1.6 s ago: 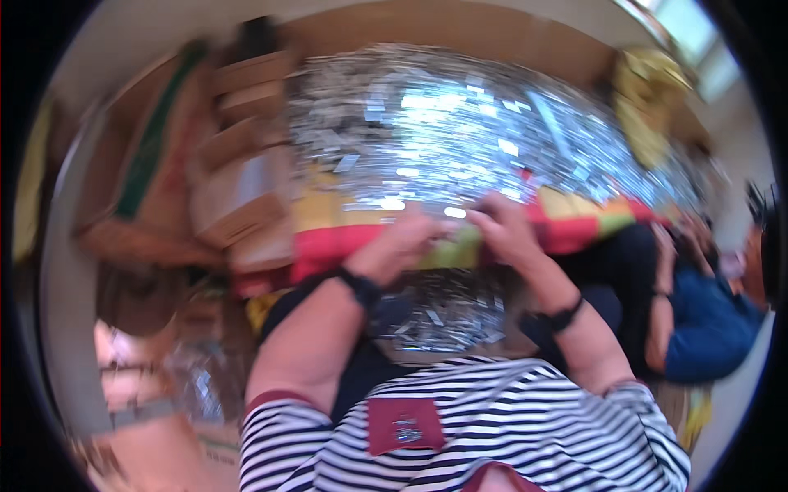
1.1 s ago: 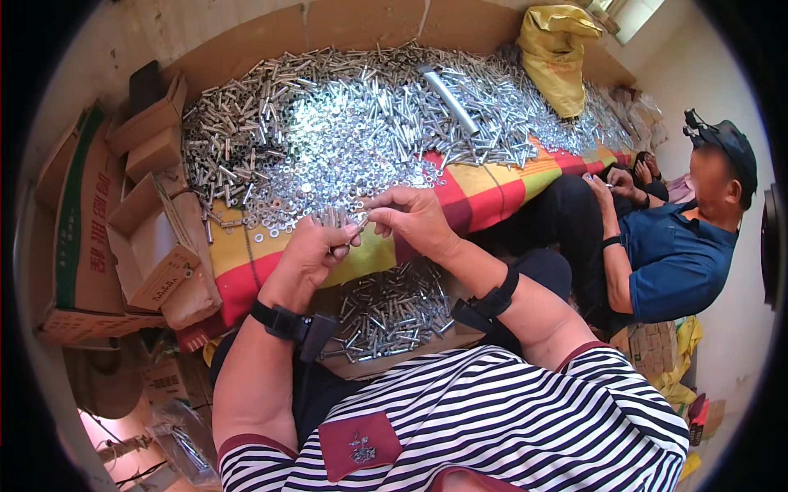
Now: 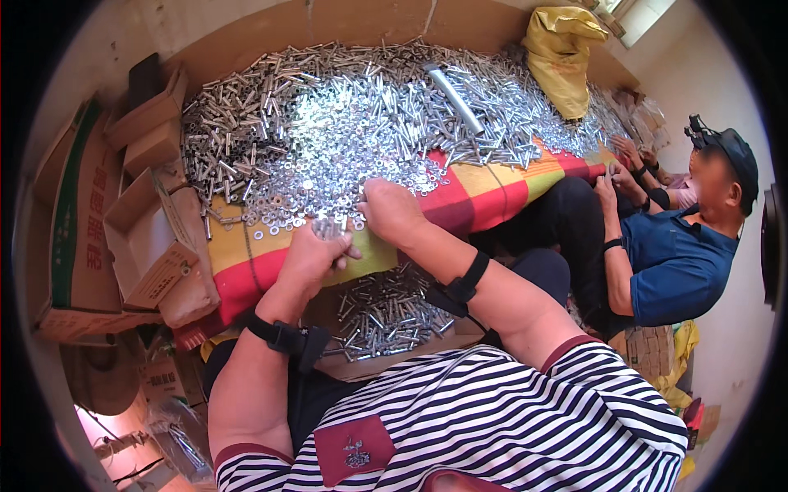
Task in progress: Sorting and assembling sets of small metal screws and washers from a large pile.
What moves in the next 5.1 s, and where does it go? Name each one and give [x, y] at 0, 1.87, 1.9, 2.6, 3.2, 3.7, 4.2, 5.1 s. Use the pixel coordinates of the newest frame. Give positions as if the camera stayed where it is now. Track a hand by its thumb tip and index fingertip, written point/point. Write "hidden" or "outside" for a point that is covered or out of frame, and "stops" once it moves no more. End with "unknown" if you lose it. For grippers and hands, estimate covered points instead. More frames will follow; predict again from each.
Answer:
bunch of metal bolts: [326, 228] [335, 219] [338, 219] [345, 219] [342, 243] [357, 209] [318, 225] [322, 220]
silver bolt with washer: hidden [363, 220] [365, 220] [373, 225] [374, 278] hidden hidden hidden
left hand: [355, 242]/[353, 236] [357, 223]/[350, 215] [359, 225]/[353, 217] [369, 231]/[365, 226] [359, 253]/[354, 249] [374, 216]/[374, 216] [343, 233]/[339, 230] [349, 224]/[346, 221]
right hand: [362, 206]/[372, 201] [380, 211]/[375, 208] [380, 213]/[375, 209] [378, 198]/[380, 206] [399, 206]/[400, 195] [411, 197]/[420, 192] [381, 225]/[387, 217] [368, 199]/[371, 201]

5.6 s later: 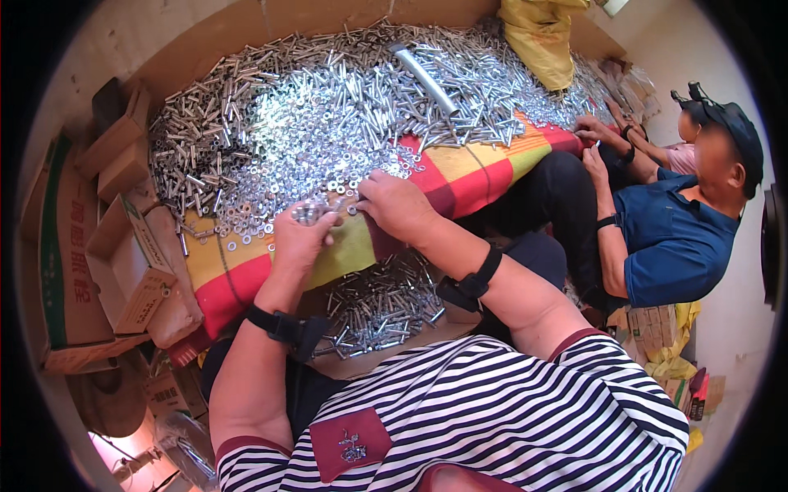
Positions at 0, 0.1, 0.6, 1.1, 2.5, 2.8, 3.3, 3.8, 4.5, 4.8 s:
bunch of metal bolts: [309, 213] [278, 219] [315, 209] [306, 218] [321, 237] [302, 223] [299, 226] [288, 238] [285, 228] [295, 229]
silver bolt with washer: hidden [309, 223] [346, 211] [335, 217] [358, 273] hidden hidden hidden hidden hidden
left hand: [334, 216]/[331, 213] [305, 221]/[302, 219] [339, 212]/[335, 208] [330, 223]/[327, 223] [336, 245]/[334, 242] [327, 226]/[328, 229] [320, 230]/[317, 226] [316, 239]/[316, 233] [313, 228]/[309, 226] [320, 232]/[316, 228]
right hand: [363, 203]/[372, 194] [361, 205]/[369, 196] [363, 194]/[366, 190] [348, 207]/[343, 204] [356, 193]/[357, 190] [363, 198]/[363, 195] [349, 215]/[357, 213] [326, 227]/[331, 226] [344, 216]/[341, 209] [338, 220]/[332, 216]

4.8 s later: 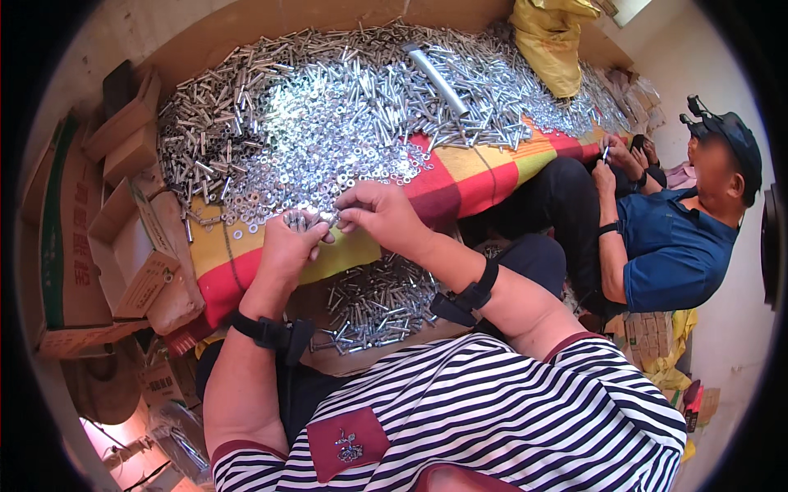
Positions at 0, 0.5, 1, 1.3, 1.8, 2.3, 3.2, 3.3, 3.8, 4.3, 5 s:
bunch of metal bolts: [300, 221] [297, 222] [297, 244] [280, 234] [298, 231] [288, 233] [302, 220] [301, 221] [298, 216] stops
silver bolt with washer: [332, 221] [332, 222] [331, 259] hidden hidden hidden hidden hidden hidden hidden hidden
left hand: [325, 225]/[321, 221] [327, 229]/[323, 226] [319, 255]/[313, 254] [308, 237]/[313, 235] [322, 236]/[320, 236] [315, 237]/[316, 233] [328, 223]/[325, 220] stops
right hand: [344, 214]/[338, 209] [332, 184]/[329, 196] [328, 212]/[324, 208] [332, 218]/[333, 217] [334, 216]/[340, 215] [324, 222]/[330, 224] [340, 210]/[336, 205] [341, 209]/[335, 204] [329, 198]/[344, 206] [347, 199]/[327, 169] [337, 207]/[343, 210]

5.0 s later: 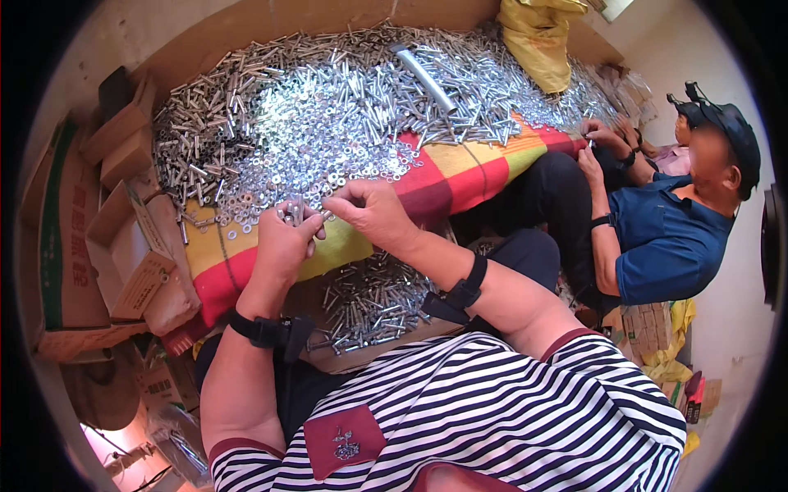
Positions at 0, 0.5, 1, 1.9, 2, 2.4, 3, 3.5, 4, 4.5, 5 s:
bunch of metal bolts: [293, 213] [277, 209] [313, 209] [308, 213] [317, 217] [317, 221] [293, 219] [302, 214] [303, 215] [306, 213] [293, 212]
silver bolt with washer: [324, 215] [310, 198] hidden hidden hidden hidden hidden hidden hidden hidden hidden
silver bolt with washer: hidden hidden hidden hidden hidden [344, 222] [339, 215] [334, 210] [331, 217] [334, 210] [325, 206]
left hand: [322, 217]/[319, 219] [312, 206]/[309, 208] [319, 217]/[315, 218] [324, 216]/[322, 220] [332, 221]/[331, 224] [338, 226]/[340, 222] [319, 221]/[319, 219] [329, 216]/[331, 215] [326, 219]/[328, 221] [329, 212]/[328, 214] [319, 209]/[321, 212]
right hand: [329, 205]/[335, 208] [344, 195]/[325, 176] [391, 182]/[397, 177] [363, 204]/[368, 198] [361, 206]/[365, 203] [353, 211]/[353, 212] [362, 189]/[363, 181] [343, 201]/[346, 198] [341, 208]/[335, 206] [333, 194]/[347, 202] [338, 198]/[337, 193]

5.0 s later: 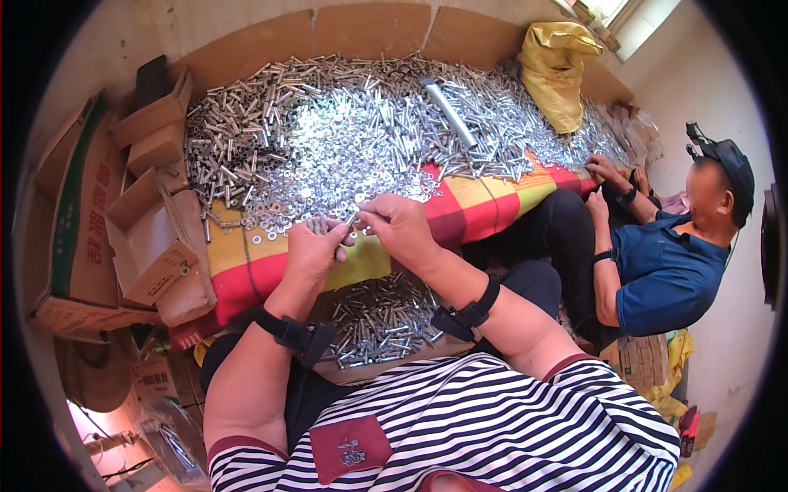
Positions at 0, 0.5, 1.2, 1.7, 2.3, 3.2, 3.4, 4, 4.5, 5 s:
bunch of metal bolts: [320, 225] [318, 227] [317, 222] [316, 220] [341, 231] [316, 232] [324, 230] [323, 239] [310, 218] [347, 198]
silver bolt with washer: [351, 223] [349, 230] [346, 225] [349, 221] [371, 238] hidden hidden hidden hidden hidden
silver bolt with washer: hidden hidden hidden hidden hidden hidden hidden [347, 239] [358, 215] [369, 194]
left hand: [345, 225]/[346, 229] [344, 231]/[345, 236] [341, 228]/[341, 230] [341, 226]/[341, 230] [360, 239]/[359, 241] [333, 234]/[338, 240] [343, 236]/[341, 239] [343, 245]/[345, 242] [318, 220]/[317, 219] [367, 195]/[365, 195]
right hand: [364, 217]/[363, 213] [360, 223]/[356, 222] [357, 218]/[360, 223] [359, 219]/[351, 213] [362, 194]/[354, 201] [370, 229]/[373, 229] [371, 231]/[375, 228] [356, 231]/[358, 231] [356, 220]/[368, 216] [437, 201]/[431, 197]

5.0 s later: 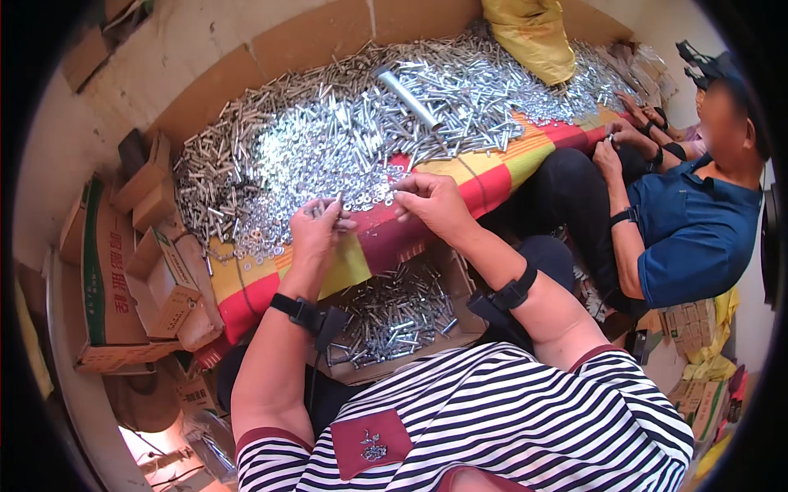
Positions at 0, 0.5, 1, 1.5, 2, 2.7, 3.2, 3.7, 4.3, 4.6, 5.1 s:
bunch of metal bolts: [318, 209] [310, 236] [345, 334] [309, 362] [303, 306] [328, 214] [313, 217] [299, 226] [338, 216] [293, 218] [298, 220]
silver bolt with washer: [339, 200] [340, 225] [375, 315] [335, 349] [336, 292] [354, 208] [339, 213] [326, 219] hidden hidden hidden
small metal nut: [393, 188] [516, 204] [533, 238] [393, 290] [365, 262] [357, 198] hidden hidden hidden hidden hidden
left hand: [336, 202]/[337, 202] [338, 228]/[339, 232] [371, 323]/[373, 325] [331, 357]/[335, 355] [330, 299]/[336, 299] [348, 213]/[351, 218] [338, 217]/[339, 219] [315, 219]/[318, 220] [355, 218]/[354, 226] [308, 210]/[315, 214] [309, 215]/[319, 218]
right hand: [398, 194]/[394, 191] [524, 208]/[515, 209] [543, 249]/[532, 236] [408, 292]/[398, 287] [374, 267]/[368, 265] [365, 195]/[357, 193] [337, 199]/[352, 206] [358, 187]/[335, 191] [369, 202]/[369, 198] [372, 205]/[374, 205] [357, 218]/[360, 216]

